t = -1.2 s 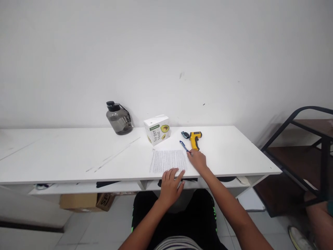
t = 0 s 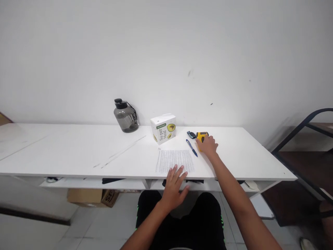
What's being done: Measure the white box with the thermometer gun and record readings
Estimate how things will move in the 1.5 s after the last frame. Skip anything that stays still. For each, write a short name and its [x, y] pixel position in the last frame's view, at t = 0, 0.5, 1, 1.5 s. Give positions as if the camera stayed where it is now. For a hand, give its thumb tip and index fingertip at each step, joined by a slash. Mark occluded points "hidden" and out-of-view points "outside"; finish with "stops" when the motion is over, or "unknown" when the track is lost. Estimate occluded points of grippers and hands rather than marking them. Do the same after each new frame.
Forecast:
yellow thermometer gun: [202, 138] [203, 138] [183, 143] [182, 142]
left hand: [185, 184]/[187, 173] [163, 134]/[154, 129] [161, 135]/[153, 127] [164, 137]/[154, 128]
right hand: [198, 139]/[204, 138] [202, 137]/[201, 139] [184, 151]/[182, 142] [183, 151]/[181, 142]

